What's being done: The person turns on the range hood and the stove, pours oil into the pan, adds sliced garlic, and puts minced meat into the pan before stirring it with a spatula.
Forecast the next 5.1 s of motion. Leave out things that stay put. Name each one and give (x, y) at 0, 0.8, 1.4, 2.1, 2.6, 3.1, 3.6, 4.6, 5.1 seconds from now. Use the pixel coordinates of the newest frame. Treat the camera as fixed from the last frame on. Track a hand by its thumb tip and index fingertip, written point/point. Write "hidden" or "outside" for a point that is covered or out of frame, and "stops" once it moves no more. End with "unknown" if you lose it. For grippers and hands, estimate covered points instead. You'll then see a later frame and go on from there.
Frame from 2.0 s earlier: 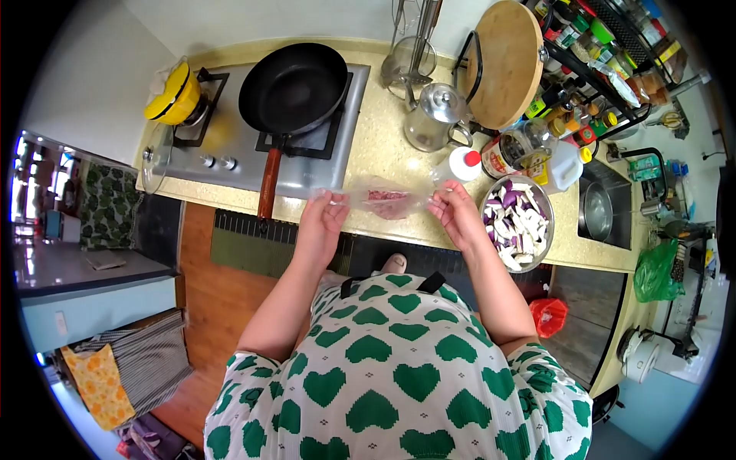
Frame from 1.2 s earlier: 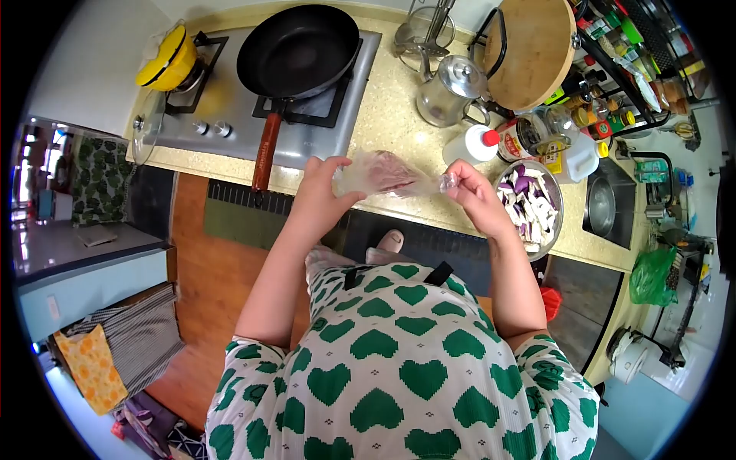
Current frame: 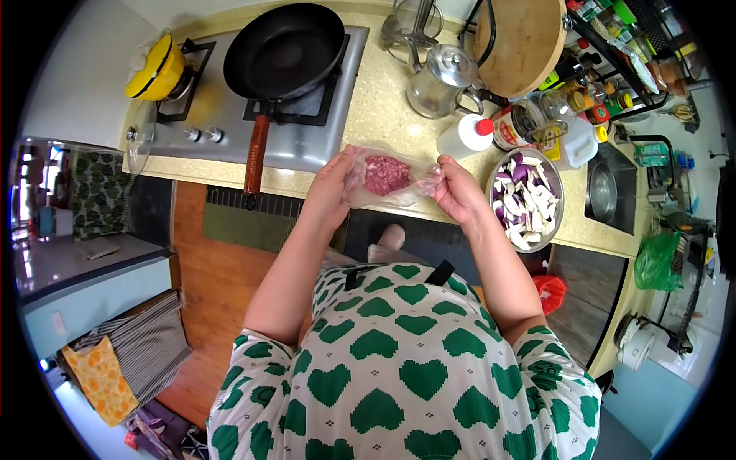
clear plastic bag of minced meat: (388, 177) (390, 184) (405, 190) (428, 172) (414, 180) (394, 169) stops
white squeeze bottle with red cap: (466, 136) (466, 136) (466, 136) (466, 136) (466, 136) (466, 136) (466, 136) (480, 138) (490, 144)
left hand: (350, 146)/(364, 150) (356, 157)/(369, 162) (357, 168)/(375, 170) (362, 139)/(416, 135) (353, 131)/(399, 130) (363, 153)/(374, 160) (366, 169)/(349, 152) (323, 138)/(324, 126) (271, 152)/(251, 130)
right hand: (436, 168)/(440, 160) (422, 179)/(422, 184) (427, 151)/(424, 159) (481, 104)/(479, 130) (496, 124)/(481, 142) (432, 146)/(420, 151) (437, 187)/(433, 178) (502, 133)/(511, 119) (448, 110)/(460, 111)

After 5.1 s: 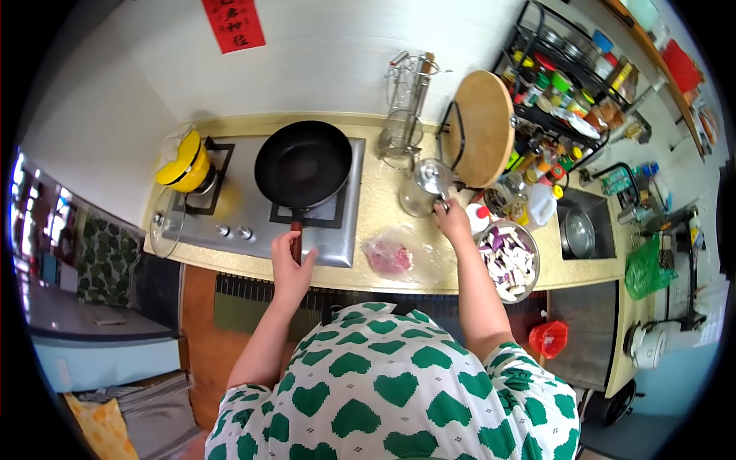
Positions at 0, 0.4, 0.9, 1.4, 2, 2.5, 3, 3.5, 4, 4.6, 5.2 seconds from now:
stainless steel oil pot: (425, 187) (425, 191) (396, 172) (358, 187) (333, 164) (356, 162) (324, 165) (353, 152) (330, 178) (355, 157) (337, 163)
left hand: (314, 251)/(298, 234) (307, 261)/(300, 255) (290, 261)/(283, 254) stops
right hand: (436, 207)/(444, 205) (441, 204)/(436, 211) (431, 183)/(429, 197) (385, 181)/(397, 196) (340, 144)/(359, 151) (358, 143)/(377, 148) (325, 143)/(345, 147) (354, 133)/(374, 137) (331, 156)/(353, 159) (358, 142)/(379, 148) (349, 143)/(368, 152)

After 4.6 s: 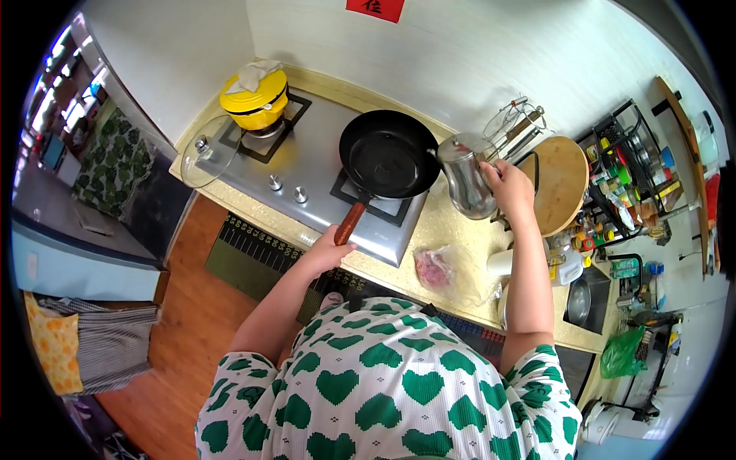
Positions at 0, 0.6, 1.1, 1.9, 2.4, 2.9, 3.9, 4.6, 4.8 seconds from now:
stainless steel oil pot: (469, 175) (449, 172) (461, 186) (453, 180) (435, 164) (466, 170) (499, 221) (494, 214) (494, 214)
left hand: (358, 245)/(348, 235) (357, 244)/(348, 235) (358, 245)/(350, 237) (350, 247)/(342, 237) (353, 243)/(344, 235) (354, 243)/(345, 235) (446, 270)/(420, 248) (422, 272)/(422, 242) (408, 285)/(415, 258)
right hand: (484, 164)/(494, 177) (474, 161)/(481, 175) (489, 183)/(490, 191) (480, 170)/(488, 184) (439, 142)/(450, 150) (487, 154)/(492, 166) (505, 239)/(497, 245) (471, 290)/(477, 274) (484, 276)/(479, 268)

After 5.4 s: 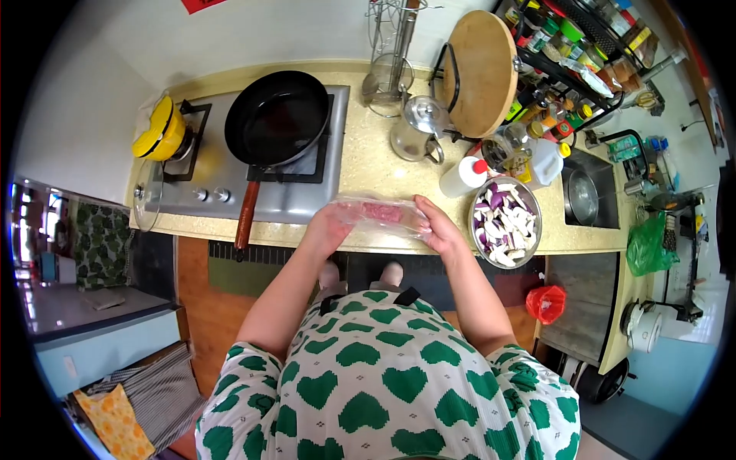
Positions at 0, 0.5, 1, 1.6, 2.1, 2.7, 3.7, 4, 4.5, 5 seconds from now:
metal spatula: (374, 67) (374, 67) (374, 67) (374, 67) (374, 67) (374, 67) (374, 67) (375, 65) (373, 50) (369, 53)
left hand: (338, 203)/(346, 202) (357, 207)/(362, 210) (345, 211)/(360, 219) (337, 195)/(352, 191) (346, 210)/(338, 207) (327, 234)/(334, 237) (312, 205)/(310, 192) (310, 170)/(310, 153) (290, 170)/(295, 158) (308, 187)/(311, 177)
right hand: (417, 200)/(414, 200) (414, 214)/(413, 211) (416, 194)/(403, 200) (413, 191)/(403, 195) (412, 199)/(418, 195) (416, 214)/(412, 216) (376, 64)/(385, 49) (370, 43)/(383, 35) (371, 28)/(375, 30) (367, 33)/(375, 36)

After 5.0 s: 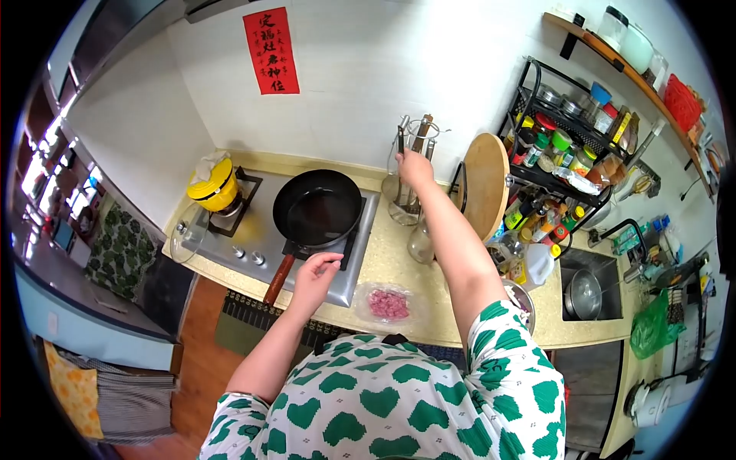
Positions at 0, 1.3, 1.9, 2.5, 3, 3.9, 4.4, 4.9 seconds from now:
metal spatula: (398, 169) (393, 232) (409, 239) (439, 242) (413, 265) (421, 253) (414, 280) (413, 279)
left hand: (338, 265)/(341, 259) (415, 256)/(426, 262) (359, 283)/(357, 272) (353, 303)/(342, 294) (368, 302)/(361, 308) (359, 299)/(359, 298) (367, 306)/(351, 290) (352, 324)/(347, 309)
right hand: (398, 152)/(404, 155) (431, 290)/(419, 277) (433, 285)/(429, 265) (456, 301)/(451, 286) (424, 311)/(432, 308) (422, 298)/(433, 295) (431, 311)/(440, 310) (440, 314)/(441, 302)

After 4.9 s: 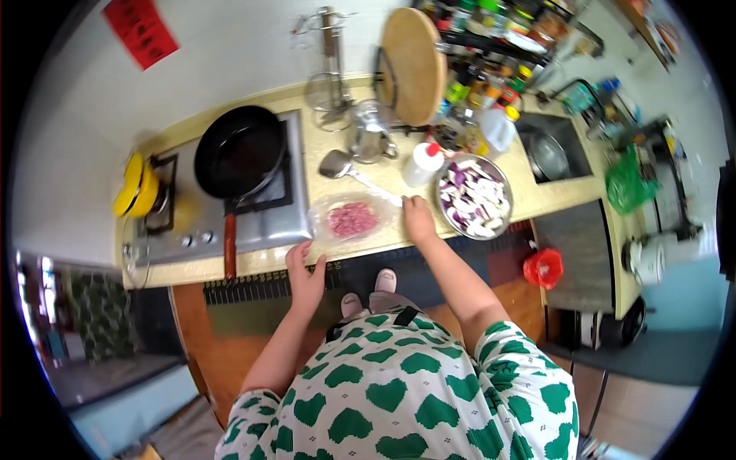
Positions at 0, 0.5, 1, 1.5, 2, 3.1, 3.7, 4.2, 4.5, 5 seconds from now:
left hand: (322, 259)/(309, 244) (477, 261)/(476, 254) (601, 318)/(616, 308) (615, 296)/(614, 296) (615, 393)/(621, 395) outside outside outside outside outside
right hand: (409, 211)/(406, 197) (496, 239)/(476, 234) (632, 317)/(625, 294) (631, 304)/(629, 297) (610, 399)/(608, 393) outside outside outside outside outside

